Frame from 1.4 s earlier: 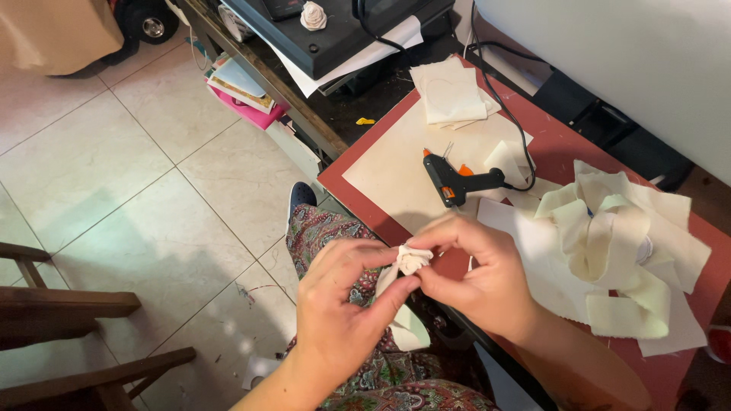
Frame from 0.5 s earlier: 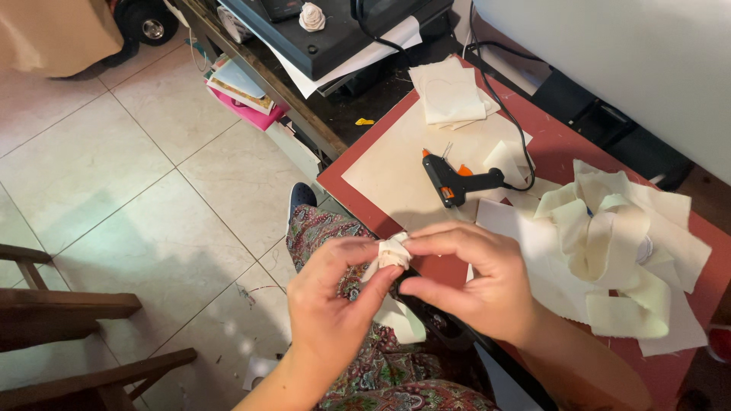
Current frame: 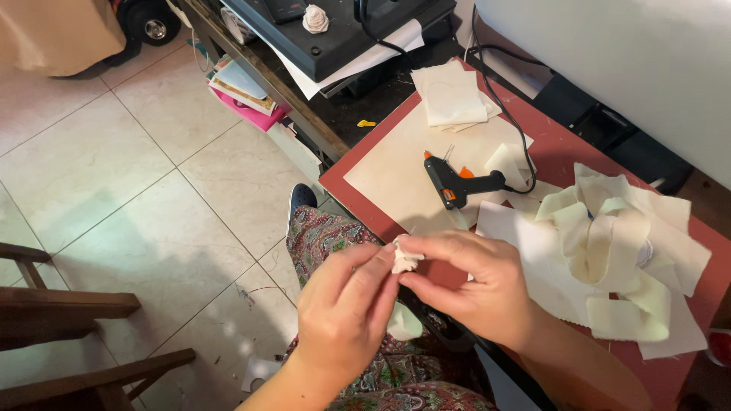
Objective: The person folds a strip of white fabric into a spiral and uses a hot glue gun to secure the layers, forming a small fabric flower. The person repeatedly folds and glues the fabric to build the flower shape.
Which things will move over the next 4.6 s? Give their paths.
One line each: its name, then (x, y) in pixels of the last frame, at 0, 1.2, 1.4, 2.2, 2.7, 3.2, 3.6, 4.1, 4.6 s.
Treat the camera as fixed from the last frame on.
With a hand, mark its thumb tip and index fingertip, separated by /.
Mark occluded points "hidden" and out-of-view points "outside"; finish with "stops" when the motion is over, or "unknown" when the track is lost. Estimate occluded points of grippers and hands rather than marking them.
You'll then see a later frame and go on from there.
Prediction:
left hand: (396, 272)/(390, 250) (371, 256)/(376, 249) (376, 257)/(377, 265) (386, 257)/(386, 252) (398, 266)/(385, 250) (392, 270)/(398, 255) (384, 269)/(393, 261) (382, 259)/(381, 261) (390, 259)/(384, 272)
right hand: (401, 275)/(403, 244) (416, 263)/(416, 244) (418, 261)/(417, 242) (415, 255)/(415, 243) (409, 260)/(409, 246) (407, 277)/(397, 243) (405, 269)/(396, 249) (406, 268)/(400, 247) (406, 280)/(398, 252)

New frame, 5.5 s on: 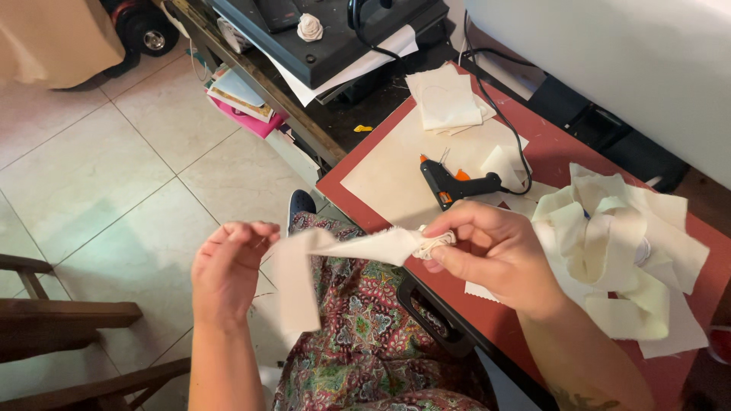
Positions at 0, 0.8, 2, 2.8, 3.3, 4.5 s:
white fabric rose with loose strip: (425, 244) (436, 247) (454, 238) (442, 246) (436, 250) (423, 240)
left hand: (242, 238)/(252, 242) outside (460, 268)/(441, 228) (400, 247)/(418, 250) (403, 247)/(407, 252) (420, 254)/(405, 241)
right hand: (436, 258)/(429, 238) (445, 257)/(440, 237) (456, 248)/(454, 226) (448, 255)/(443, 236) (440, 259)/(434, 238) (431, 254)/(430, 230)

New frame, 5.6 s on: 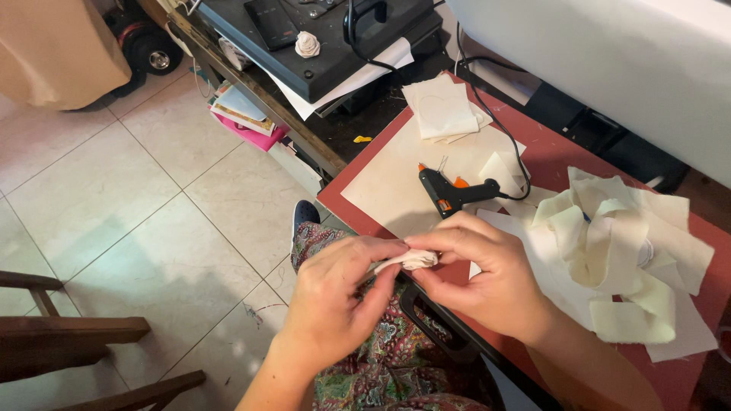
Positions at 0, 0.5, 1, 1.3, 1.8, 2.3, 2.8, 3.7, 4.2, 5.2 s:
white fabric rose with loose strip: (416, 259) (416, 263) (418, 261) (418, 252) (413, 257) (413, 256) (413, 266) (414, 255) (413, 254) (423, 243)
left hand: (396, 264)/(403, 250) (390, 251)/(398, 257) (394, 255)/(395, 257) (394, 256)/(400, 246) (389, 261)/(401, 245) (393, 264)/(390, 249) (384, 262)/(387, 279) (400, 268)/(397, 255) (392, 264)/(398, 252) (394, 250)/(398, 228)
right hand: (414, 271)/(408, 241) (422, 271)/(414, 248) (428, 265)/(418, 244) (425, 259)/(416, 234) (413, 270)/(407, 242) (419, 271)/(413, 242) (424, 278)/(415, 250) (412, 277)/(418, 248) (410, 269)/(407, 245) (433, 261)/(429, 233)

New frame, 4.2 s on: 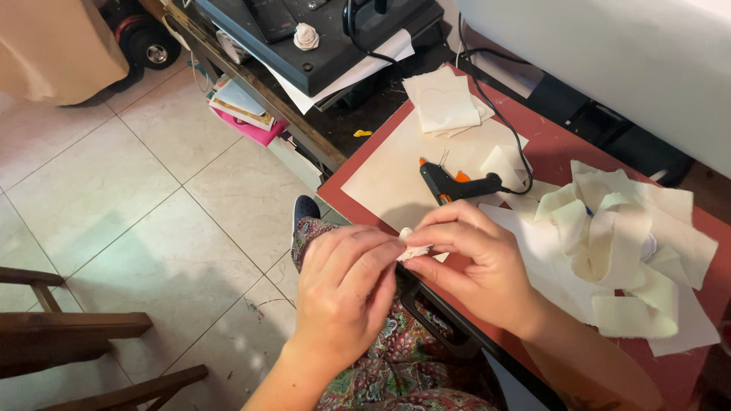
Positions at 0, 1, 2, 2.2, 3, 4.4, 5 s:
white fabric rose with loose strip: (413, 249) (423, 238) (421, 248) (419, 251) (422, 253) (420, 253) (415, 243)
left hand: (392, 259)/(398, 247) (394, 245)/(398, 222) (382, 323)/(362, 233) (406, 270)/(401, 233) (397, 267)/(406, 234) (390, 254)/(394, 275) (396, 249)/(395, 243)
right hand: (410, 264)/(407, 240) (434, 256)/(429, 228) (431, 257)/(425, 238) (429, 259)/(422, 240) (431, 262)/(426, 241) (436, 248)/(427, 233) (426, 244)/(420, 225)

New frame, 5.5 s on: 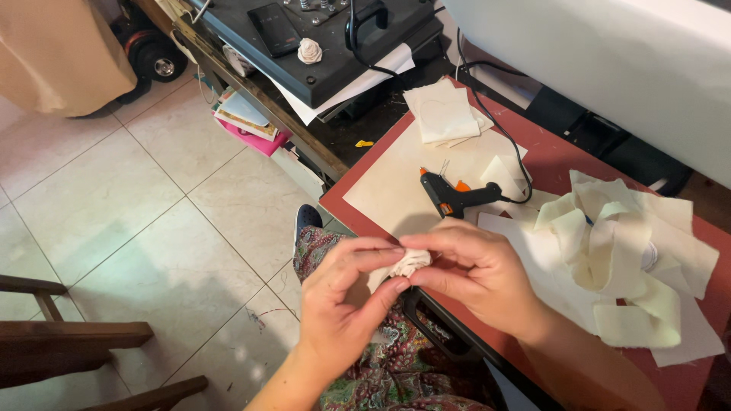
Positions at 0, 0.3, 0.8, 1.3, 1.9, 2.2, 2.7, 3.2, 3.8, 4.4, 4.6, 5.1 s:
white fabric rose with loose strip: (409, 263) (417, 272) (418, 265) (417, 268) (414, 272) (408, 279) (405, 282) (407, 272) (408, 279) stops
left hand: (405, 279)/(399, 258) (407, 285)/(398, 274) (377, 269)/(381, 264) (385, 274)/(389, 263) (381, 276)/(384, 302) (392, 283)/(387, 304) (384, 285)/(381, 315) (389, 282)/(388, 276) (368, 285)/(387, 273) (373, 288)/(386, 264) (371, 289)/(389, 286) (377, 284)/(386, 292)
right hand: (414, 276)/(404, 242) (413, 295)/(405, 255) (419, 281)/(414, 251) (420, 284)/(413, 253) (421, 286)/(413, 255) (417, 288)/(410, 261) (414, 297)/(417, 270) (408, 292)/(415, 267) (407, 291)/(397, 268) (416, 291)/(406, 267) stops

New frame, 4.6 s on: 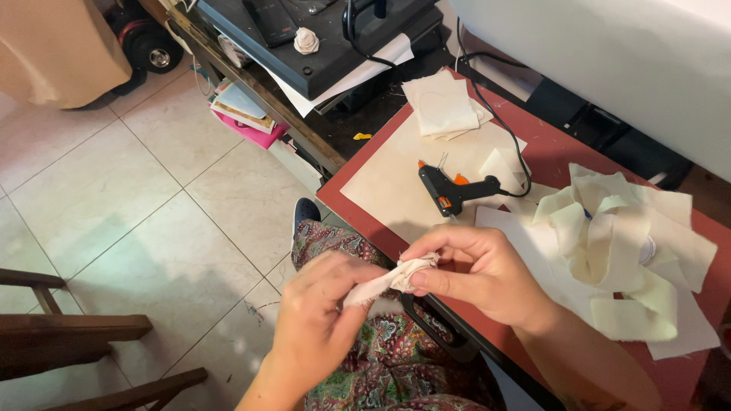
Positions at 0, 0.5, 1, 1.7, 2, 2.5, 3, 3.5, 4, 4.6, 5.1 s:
left hand: (368, 282)/(386, 279) (375, 277)/(384, 286) (382, 287)/(374, 314) (378, 281)/(383, 275) (398, 287)/(382, 275) (386, 293)/(389, 275) (355, 267)/(363, 286) (375, 273)/(382, 271) (392, 284)/(384, 267) (362, 265)/(371, 281) (388, 283)/(397, 305)
right hand: (414, 282)/(403, 260) (416, 282)/(408, 258) (413, 291)/(405, 268) (412, 274)/(408, 257) (410, 274)/(404, 258) (396, 298)/(392, 263) (407, 293)/(400, 262) (411, 278)/(405, 250) (404, 280)/(406, 251) (411, 288)/(403, 264) (418, 292)/(413, 266)

